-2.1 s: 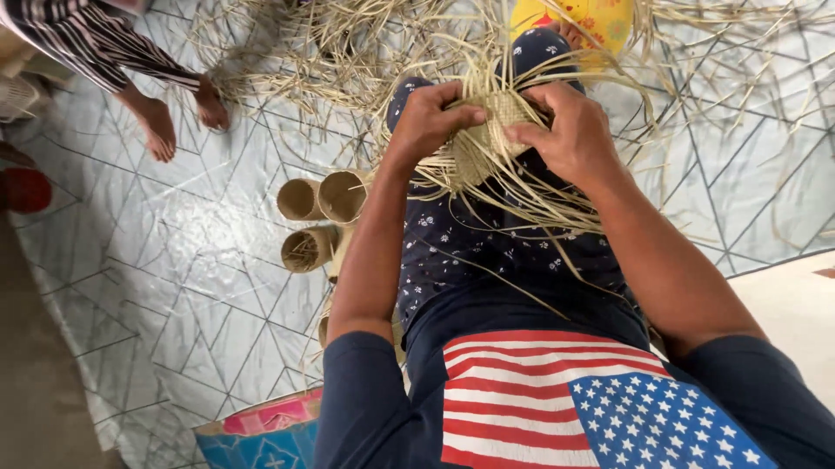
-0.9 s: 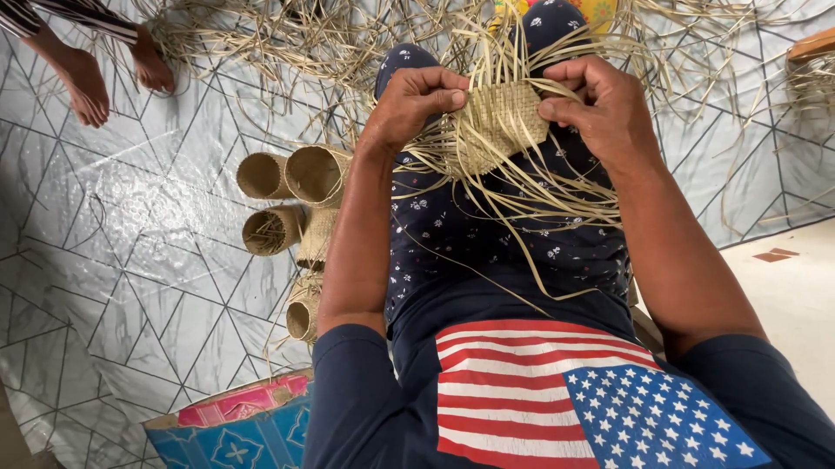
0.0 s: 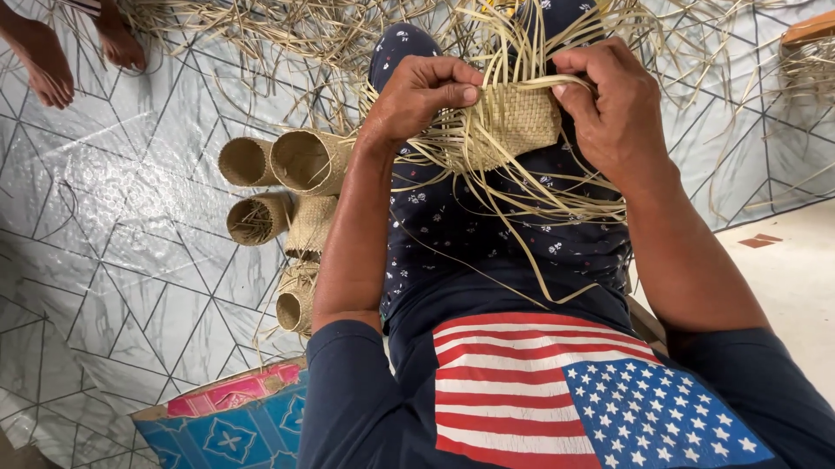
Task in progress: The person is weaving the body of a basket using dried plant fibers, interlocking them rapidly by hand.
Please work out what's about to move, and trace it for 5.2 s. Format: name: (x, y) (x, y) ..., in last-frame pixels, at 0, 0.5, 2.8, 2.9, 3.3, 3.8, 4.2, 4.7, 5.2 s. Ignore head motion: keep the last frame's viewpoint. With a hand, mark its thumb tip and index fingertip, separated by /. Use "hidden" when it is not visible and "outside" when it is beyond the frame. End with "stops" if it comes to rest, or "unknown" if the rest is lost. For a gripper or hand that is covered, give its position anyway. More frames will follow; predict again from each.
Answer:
partly woven straw basket with loose fibers: (509, 122) (508, 125) (532, 131) (518, 148) (459, 180) (454, 179) (473, 174) (471, 171) (481, 167)
right hand: (564, 86)/(559, 65) (561, 118)/(567, 90) (535, 162)/(536, 150) (535, 164)/(543, 143) (479, 219)/(485, 200) (465, 224)/(472, 205) (479, 214)/(486, 211) (482, 221)/(484, 208) (506, 153)/(500, 143)

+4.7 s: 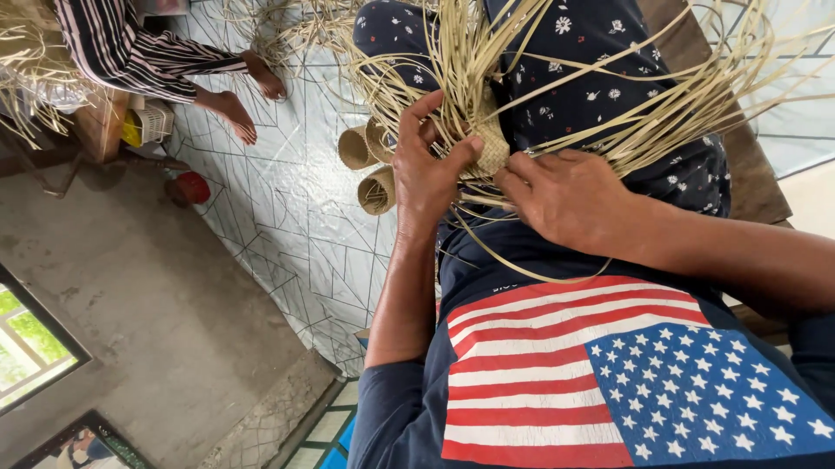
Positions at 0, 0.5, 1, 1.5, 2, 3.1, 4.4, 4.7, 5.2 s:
partly woven straw basket with loose fibers: (481, 143) (483, 141) (488, 145) (486, 148) (488, 150) (493, 147) (471, 139) (456, 148) (457, 128)
left hand: (482, 143)/(439, 95) (481, 145)/(437, 94) (496, 155)/(451, 94) (488, 150)/(444, 96) (491, 140)/(442, 89) (493, 187)/(472, 193) (427, 171)/(428, 161) (428, 166)/(429, 155) (452, 145)/(441, 148)
right hand: (506, 196)/(511, 177) (505, 116)/(493, 108) (506, 129)/(494, 126) (498, 136)/(486, 126) (496, 130)/(489, 128) (416, 332)/(423, 330) (485, 159)/(460, 112) (434, 177)/(413, 171) (439, 107)/(440, 111)

